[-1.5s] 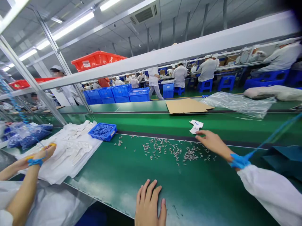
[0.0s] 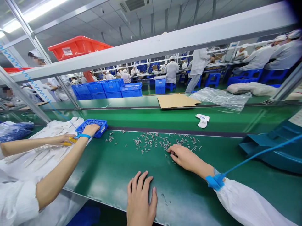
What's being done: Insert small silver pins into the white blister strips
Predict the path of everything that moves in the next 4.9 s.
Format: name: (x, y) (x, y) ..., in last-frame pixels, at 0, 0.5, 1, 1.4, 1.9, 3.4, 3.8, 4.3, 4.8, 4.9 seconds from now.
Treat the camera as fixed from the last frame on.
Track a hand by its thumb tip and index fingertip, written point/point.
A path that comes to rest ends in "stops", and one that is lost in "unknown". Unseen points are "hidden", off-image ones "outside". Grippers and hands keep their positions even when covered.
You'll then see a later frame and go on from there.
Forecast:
left hand: (150, 188)/(153, 179) (151, 188)/(153, 178) (151, 188)/(153, 178) (151, 190)/(153, 178) (151, 190)/(153, 178) (170, 200)/(159, 173) (174, 203)/(161, 175) (173, 202)/(161, 175) (172, 199)/(162, 176) (172, 199)/(162, 177)
right hand: (173, 155)/(169, 155) (170, 153)/(168, 155) (169, 151)/(167, 152) (168, 158)/(166, 157) (172, 159)/(167, 159) (168, 189)/(169, 195) (169, 186)/(168, 190) (166, 185)/(169, 182) (182, 168)/(180, 164) (178, 166)/(177, 163)

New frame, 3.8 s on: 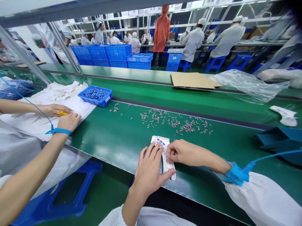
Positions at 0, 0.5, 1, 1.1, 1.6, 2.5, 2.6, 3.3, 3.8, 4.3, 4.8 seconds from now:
white plastic strip with blue inserts: (164, 152) (165, 152) (166, 152) (166, 152) (165, 150) (166, 153) (166, 153) (168, 149) (206, 105) (257, 105) (257, 105)
white plastic strip with blue inserts: hidden hidden (116, 130) (116, 130) (116, 130) (116, 130) (116, 130) (116, 130) (116, 130) (130, 140) (163, 149)
left hand: (175, 172)/(165, 149) (174, 171)/(165, 149) (173, 169)/(165, 150) (173, 169)/(166, 150) (170, 167)/(174, 162) (174, 172)/(169, 154) (174, 172)/(169, 154) (173, 172)/(169, 153) (129, 145)/(125, 135) (136, 159)/(135, 148) (168, 177)/(170, 163)
right hand: (172, 158)/(171, 162) (169, 158)/(173, 156) (187, 146)/(185, 142) (184, 143)/(182, 141) (174, 159)/(177, 164) (171, 157)/(172, 163) (172, 157)/(173, 162) (168, 159)/(172, 152) (195, 113)/(198, 113) (212, 123)/(208, 122) (214, 131)/(213, 133)

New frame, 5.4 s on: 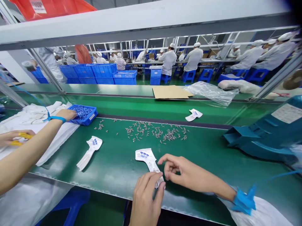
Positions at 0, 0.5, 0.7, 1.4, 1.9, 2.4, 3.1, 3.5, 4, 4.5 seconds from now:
left hand: (160, 184)/(164, 176) (152, 175)/(156, 176) (151, 176)/(154, 171) (160, 185)/(153, 164) (158, 183)/(151, 163) (158, 182)/(151, 163) (152, 173)/(153, 171) (161, 183)/(153, 162) stops
right hand: (166, 173)/(160, 168) (153, 173)/(154, 174) (155, 171)/(155, 174) (157, 167)/(157, 171) (165, 153)/(163, 154) (164, 145)/(165, 148) (152, 166)/(153, 170) (158, 167)/(162, 171) (156, 168)/(160, 170) (154, 166)/(157, 166)

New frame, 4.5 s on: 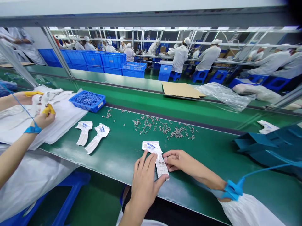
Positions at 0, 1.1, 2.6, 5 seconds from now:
white plastic strip with blue inserts: (159, 157) (184, 109) (268, 116) (268, 116)
white plastic strip with blue inserts: (98, 137) (96, 137) (154, 152) (155, 155)
left hand: (165, 175)/(158, 156) (100, 149)/(96, 142) (161, 151)/(164, 153) (156, 162)/(157, 159)
right hand: (160, 159)/(162, 160) (183, 110)/(181, 111) (164, 147)/(162, 146) (191, 139)/(186, 135)

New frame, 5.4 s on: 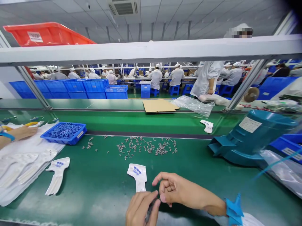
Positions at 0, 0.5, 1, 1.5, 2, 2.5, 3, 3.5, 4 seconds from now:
small silver pin: (159, 196) (145, 187) (141, 191) (140, 190) (141, 188) hidden hidden hidden hidden
left hand: (155, 200)/(160, 196) (142, 196)/(146, 191) (145, 205)/(141, 184) (147, 205)/(142, 183) (146, 204)/(142, 183) (145, 203)/(141, 183) (145, 203)/(141, 183) (146, 199)/(142, 183) (145, 198)/(148, 196)
right hand: (159, 201)/(154, 187) (143, 186)/(146, 190) (140, 191)/(145, 197) (140, 190)/(145, 195) (141, 190)/(143, 189) (155, 138)/(154, 138) (150, 144)/(150, 147) (143, 187)/(144, 192) (143, 191)/(144, 193)

